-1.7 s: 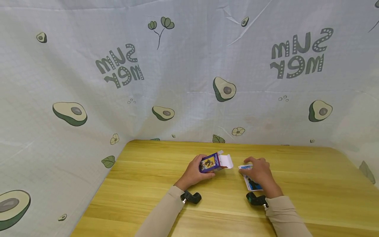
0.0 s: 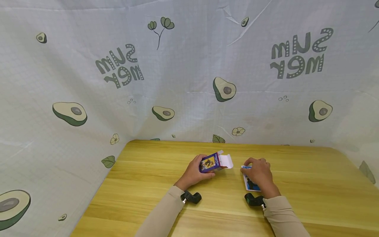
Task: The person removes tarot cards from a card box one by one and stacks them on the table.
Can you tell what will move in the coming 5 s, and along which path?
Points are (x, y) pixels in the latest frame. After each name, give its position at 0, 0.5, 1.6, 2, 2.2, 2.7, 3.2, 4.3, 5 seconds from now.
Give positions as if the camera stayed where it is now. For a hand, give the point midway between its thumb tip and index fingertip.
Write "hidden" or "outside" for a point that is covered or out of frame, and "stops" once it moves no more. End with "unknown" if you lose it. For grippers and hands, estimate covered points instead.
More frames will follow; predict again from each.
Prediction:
white tarot card with red figure: hidden hidden hidden hidden hidden hidden hidden (220, 161) (229, 158)
right hand: (252, 169) (254, 167) (240, 158) (235, 162) (233, 164) (231, 166) (231, 167) (240, 161) (250, 157)

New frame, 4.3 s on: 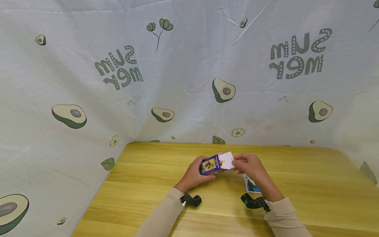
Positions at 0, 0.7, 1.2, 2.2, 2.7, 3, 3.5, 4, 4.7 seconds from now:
white tarot card with red figure: (220, 162) (229, 159) (234, 157) (247, 157) (248, 159) (250, 158) (254, 164) (255, 169) (256, 176)
right hand: (240, 162) (250, 158) (256, 156) (267, 155) (268, 155) (270, 156) (271, 157) (271, 159) (268, 166)

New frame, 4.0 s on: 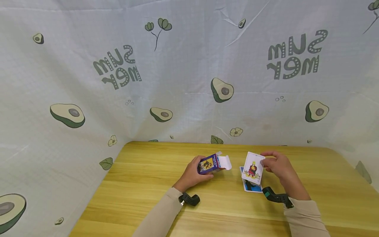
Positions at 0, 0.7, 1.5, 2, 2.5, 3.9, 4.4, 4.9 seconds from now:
white tarot card with red figure: (253, 168) (254, 175) (252, 177) stops
right hand: (269, 158) (265, 165) (265, 168) (264, 169) (263, 170) (257, 162) (249, 158) (241, 158)

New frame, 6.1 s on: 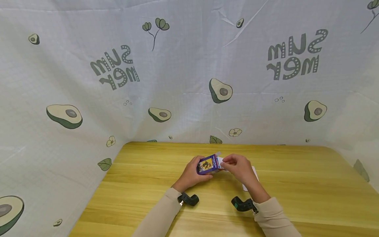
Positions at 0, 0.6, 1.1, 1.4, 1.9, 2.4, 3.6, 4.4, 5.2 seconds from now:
tarot card with blue-robed figure: hidden hidden hidden hidden (213, 164) (215, 164) (219, 164) (225, 163) (231, 161)
right hand: (230, 164) (229, 165) (229, 166) (229, 167) (229, 166) (231, 165) (237, 163) (244, 161) (252, 159)

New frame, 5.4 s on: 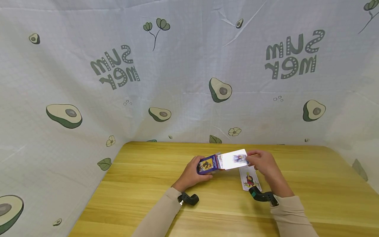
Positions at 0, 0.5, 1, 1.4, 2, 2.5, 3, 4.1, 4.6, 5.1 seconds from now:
tarot card with blue-robed figure: (233, 159) (237, 158) (240, 158) (243, 156) (246, 157) (247, 157) (251, 164) (251, 173) stops
right hand: (254, 157) (258, 155) (261, 155) (265, 154) (266, 156) (267, 156) (267, 156) (263, 163) stops

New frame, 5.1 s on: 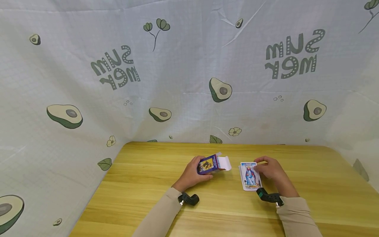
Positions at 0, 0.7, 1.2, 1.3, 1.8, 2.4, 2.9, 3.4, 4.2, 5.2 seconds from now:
right hand: (264, 166) (263, 168) (262, 169) (262, 169) (262, 169) (262, 169) (259, 160) (248, 156) (233, 159) (229, 164)

